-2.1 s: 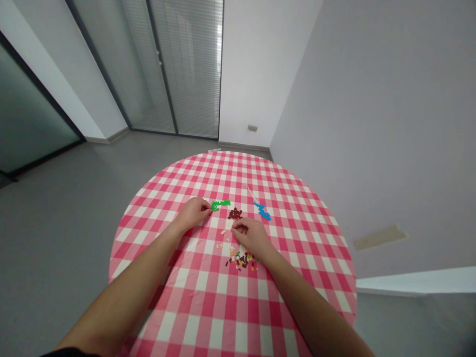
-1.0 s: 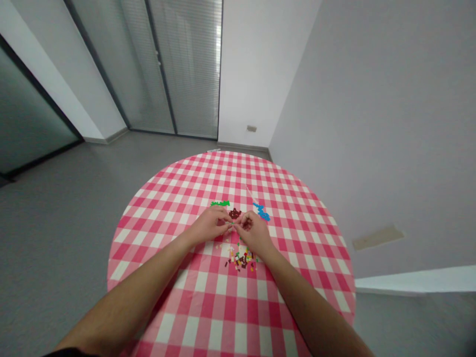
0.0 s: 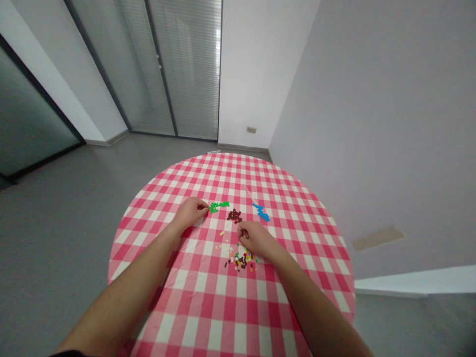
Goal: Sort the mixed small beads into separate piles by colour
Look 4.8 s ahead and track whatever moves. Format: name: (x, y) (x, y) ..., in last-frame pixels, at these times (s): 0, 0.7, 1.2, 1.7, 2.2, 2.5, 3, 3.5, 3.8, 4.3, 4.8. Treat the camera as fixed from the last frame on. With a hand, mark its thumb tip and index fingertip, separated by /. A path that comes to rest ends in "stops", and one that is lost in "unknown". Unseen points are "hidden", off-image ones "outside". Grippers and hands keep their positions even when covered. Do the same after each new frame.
green bead: (239, 242) (235, 227) (235, 226) (235, 226) (209, 207) (206, 204) (207, 208) hidden hidden hidden hidden
green bead: hidden hidden hidden hidden hidden hidden (238, 244) (237, 226) (237, 224) (236, 225) (210, 211)
left hand: (208, 208)/(209, 213) (233, 224)/(234, 226) (236, 226)/(237, 229) (236, 227)/(236, 230) (210, 208)/(209, 213) (206, 204)/(206, 206) (207, 208)/(205, 215) (210, 205)/(211, 210) (236, 225)/(237, 228) (236, 225)/(237, 227) (210, 212)/(210, 213)
right hand: (245, 238)/(241, 240) (238, 228)/(243, 225) (236, 227)/(244, 224) (237, 225)/(244, 225) (237, 243)/(236, 240) (238, 245)/(236, 242) (243, 243)/(239, 243) (239, 227)/(241, 226) (235, 224)/(242, 221) (234, 224)/(240, 223) (252, 239)/(251, 241)

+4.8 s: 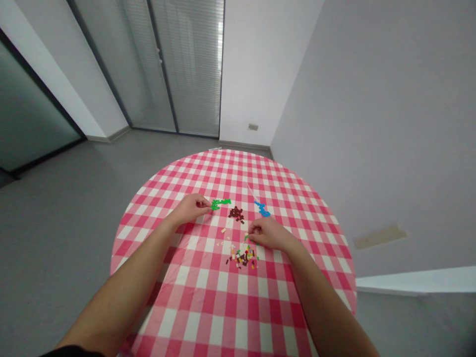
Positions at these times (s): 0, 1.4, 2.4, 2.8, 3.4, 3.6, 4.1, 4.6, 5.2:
green bead: (246, 236) (233, 219) (211, 208) (210, 209) (209, 208) hidden hidden hidden hidden
green bead: hidden hidden hidden (237, 247) (240, 230) (240, 227) (238, 222) (241, 221) (236, 224)
left hand: (211, 209)/(212, 210) (231, 217)/(233, 217) (210, 210)/(208, 213) (209, 211)/(207, 216) (209, 209)/(209, 212) (215, 209)/(215, 212) (237, 222)/(238, 224) stops
right hand: (253, 237)/(252, 239) (241, 224)/(241, 223) (243, 251)/(237, 252) (242, 248)/(238, 253) (243, 234)/(239, 231) (243, 230)/(239, 228) (239, 222)/(236, 223) (241, 221)/(239, 223) (237, 224)/(235, 228)

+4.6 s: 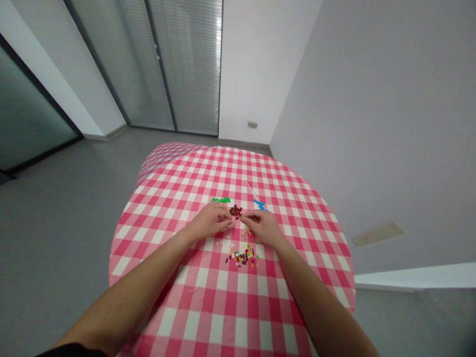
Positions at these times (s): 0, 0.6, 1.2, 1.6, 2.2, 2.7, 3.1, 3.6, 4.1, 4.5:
green bead: (240, 219) (235, 222) (215, 210) (216, 210) hidden hidden hidden hidden hidden hidden
green bead: hidden hidden (244, 239) (244, 238) (242, 229) (238, 221) (237, 222) (221, 212) (218, 215) (219, 216)
left hand: (231, 221)/(233, 223) (234, 221)/(235, 225) (212, 211)/(212, 216) (215, 211)/(214, 215) (224, 213)/(221, 217) (237, 220)/(238, 222) (238, 220)/(239, 223) (222, 210)/(222, 215) (217, 217)/(214, 223) (217, 215)/(214, 221)
right hand: (240, 219)/(238, 222) (236, 223)/(234, 226) (247, 238)/(244, 240) (246, 238)/(249, 244) (246, 232)/(243, 235) (238, 221)/(238, 224) (238, 221)/(237, 222) (245, 237)/(241, 239) stops

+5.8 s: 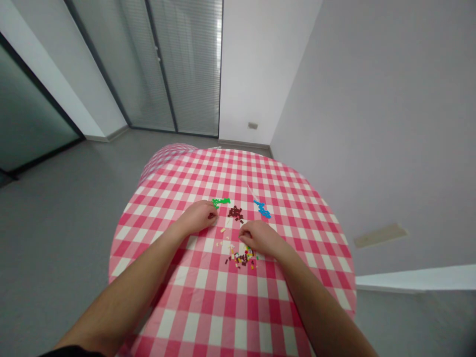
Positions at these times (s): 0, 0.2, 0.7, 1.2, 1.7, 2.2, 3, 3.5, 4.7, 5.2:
green bead: (241, 237) (241, 237) (239, 227) (238, 228) (219, 220) (213, 212) hidden hidden hidden hidden
green bead: hidden hidden hidden hidden (251, 236) (251, 235) (247, 226) (239, 228) (239, 227) (209, 210)
left hand: (214, 217)/(214, 223) (213, 213)/(214, 218) (232, 225)/(233, 228) (234, 228)/(237, 233) (217, 219)/(218, 224) (208, 216)/(211, 219) (222, 215)/(220, 220) (237, 227)/(238, 230) (237, 229)/(238, 232) (204, 213)/(206, 216)
right hand: (244, 237)/(244, 242) (244, 237)/(244, 243) (241, 226)/(238, 228) (242, 229)/(239, 232) (255, 225)/(252, 229) (257, 235)/(253, 236) (246, 228)/(248, 229) (238, 228)/(237, 231) (237, 228)/(236, 231) (257, 240)/(255, 242)

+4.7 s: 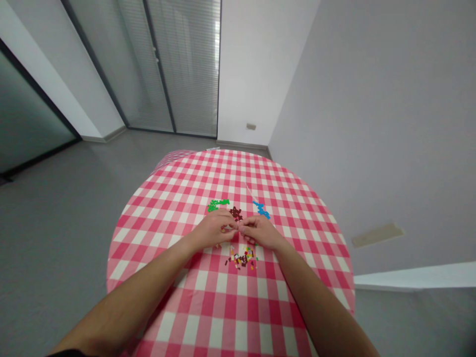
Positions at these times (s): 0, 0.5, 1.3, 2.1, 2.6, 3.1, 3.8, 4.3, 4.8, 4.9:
green bead: (238, 228) (208, 211) (207, 210) (208, 209) (208, 209) hidden hidden hidden hidden hidden
green bead: hidden (253, 242) (251, 241) (250, 224) (249, 223) (241, 223) (237, 226) (204, 205) (206, 208) (207, 209)
left hand: (236, 230)/(237, 232) (204, 214)/(206, 217) (205, 211)/(207, 213) (205, 211)/(206, 213) (205, 210)/(206, 213) (234, 224)/(237, 224) (235, 225)/(238, 228) (203, 205)/(202, 209) (206, 208)/(206, 213) (206, 208)/(207, 213)
right hand: (237, 228)/(236, 232) (256, 241)/(255, 243) (256, 241)/(255, 244) (253, 226)/(253, 226) (251, 225)/(252, 224) (242, 223)/(251, 218) (238, 226)/(245, 222) (259, 244)/(254, 242) (262, 246)/(256, 246) (264, 247)/(256, 247)

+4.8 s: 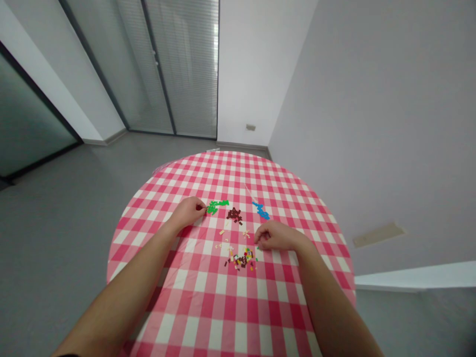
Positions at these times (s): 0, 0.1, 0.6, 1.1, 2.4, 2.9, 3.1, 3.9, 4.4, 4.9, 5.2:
green bead: (257, 246) (257, 245) (244, 228) (237, 223) (212, 214) (212, 214) (212, 214) hidden hidden hidden hidden
green bead: (247, 250) (247, 250) (247, 250) (247, 250) (248, 249) (245, 233) (244, 224) (235, 225) (228, 222) (214, 222) (215, 220)
left hand: (206, 209)/(206, 214) (206, 209)/(206, 214) (208, 205)/(211, 206) (234, 223)/(237, 226) (208, 216)/(210, 219) (208, 218)/(209, 221) (209, 217)/(210, 219) (236, 224)/(236, 227) (227, 223)/(227, 227) (209, 224)/(213, 225) (210, 222)/(214, 223)
right hand: (262, 246)/(256, 247) (264, 248)/(256, 248) (245, 230)/(243, 231) (238, 222)/(239, 229) (253, 249)/(250, 252) (248, 236)/(247, 235) (245, 229)/(247, 224) (237, 228)/(241, 217) (240, 237)/(237, 231) (233, 262)/(227, 265) (229, 260)/(226, 266)

